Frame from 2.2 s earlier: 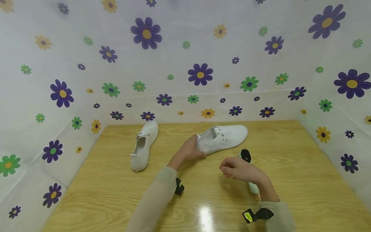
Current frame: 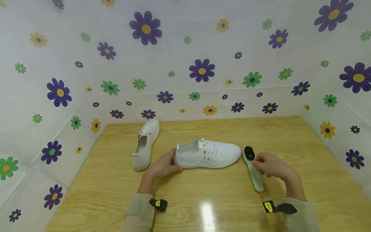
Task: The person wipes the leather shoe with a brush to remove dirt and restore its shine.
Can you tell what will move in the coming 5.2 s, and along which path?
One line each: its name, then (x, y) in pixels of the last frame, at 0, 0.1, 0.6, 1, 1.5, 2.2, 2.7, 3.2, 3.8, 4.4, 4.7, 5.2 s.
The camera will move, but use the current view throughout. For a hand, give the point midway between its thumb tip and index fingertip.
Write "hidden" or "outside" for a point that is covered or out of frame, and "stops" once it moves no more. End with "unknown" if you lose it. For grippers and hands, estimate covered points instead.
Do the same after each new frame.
pale green shoe brush: (253, 169) (253, 169) (253, 169) (253, 169) (253, 169) (253, 169) (253, 169) (253, 169) (244, 169) (246, 171) (249, 170) (253, 154)
right hand: (244, 162) (246, 162) (246, 164) (245, 166) (245, 167) (245, 166) (244, 166) (244, 166) (241, 167) (242, 167) (244, 165) (246, 148)

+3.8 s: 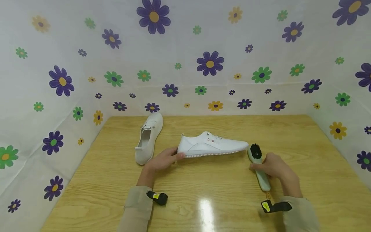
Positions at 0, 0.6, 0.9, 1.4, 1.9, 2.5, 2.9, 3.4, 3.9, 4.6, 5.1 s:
pale green shoe brush: (259, 167) (260, 167) (263, 165) (269, 147) (268, 134) (222, 135) (199, 145) (191, 150) (202, 146) stops
right hand: (247, 165) (248, 166) (250, 164) (253, 146) (253, 135) (214, 130) (193, 142) (185, 148) (194, 144) stops

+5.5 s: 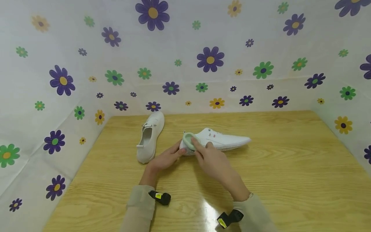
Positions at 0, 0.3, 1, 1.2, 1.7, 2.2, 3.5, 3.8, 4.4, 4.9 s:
pale green shoe brush: (194, 145) (205, 141) (193, 142) (195, 147) (198, 146) (196, 146) (211, 144) (201, 142) (204, 141) (209, 141)
right hand: (188, 143) (195, 140) (189, 142) (189, 144) (192, 143) (191, 143) (201, 143) (196, 141) (197, 140) (200, 141)

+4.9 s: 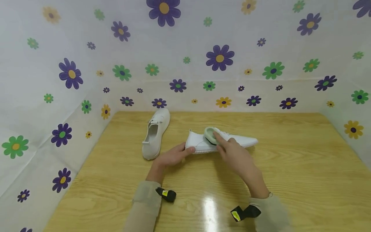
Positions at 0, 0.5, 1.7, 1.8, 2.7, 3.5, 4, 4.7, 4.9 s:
white leather shoe: (223, 137) (224, 138) (222, 138) (220, 138) (225, 136) (220, 139) (224, 137) (222, 139) (216, 145)
pale green shoe brush: (216, 140) (215, 141) (214, 139) (208, 139) (220, 140) (207, 142) (217, 139) (210, 142) (223, 138)

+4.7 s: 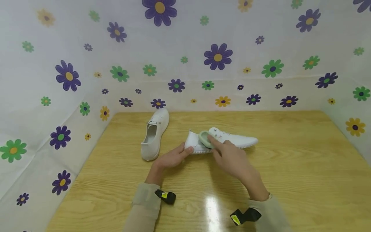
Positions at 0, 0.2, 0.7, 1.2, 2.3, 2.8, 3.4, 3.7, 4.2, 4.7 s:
white leather shoe: (221, 139) (215, 145) (216, 144) (215, 144) (217, 142) (218, 142) (217, 143) (212, 146) stops
pale green shoe brush: (209, 142) (222, 138) (222, 137) (222, 138) (234, 140) (235, 141) (229, 137) (222, 141) (223, 143) (226, 142)
right hand: (205, 140) (212, 138) (210, 137) (212, 137) (224, 138) (226, 139) (220, 134) (216, 136) (218, 138) (222, 138)

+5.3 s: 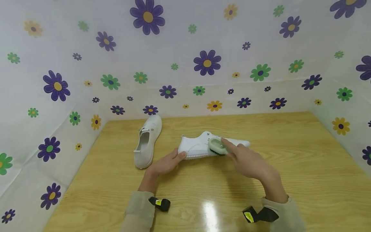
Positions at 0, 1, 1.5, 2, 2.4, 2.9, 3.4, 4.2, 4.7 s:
pale green shoe brush: (223, 148) (246, 141) (253, 141) (241, 142) (228, 144) (248, 141) (254, 141) (252, 138) (243, 141)
right hand: (219, 143) (236, 137) (240, 137) (232, 138) (223, 140) (236, 137) (241, 137) (242, 135) (232, 137)

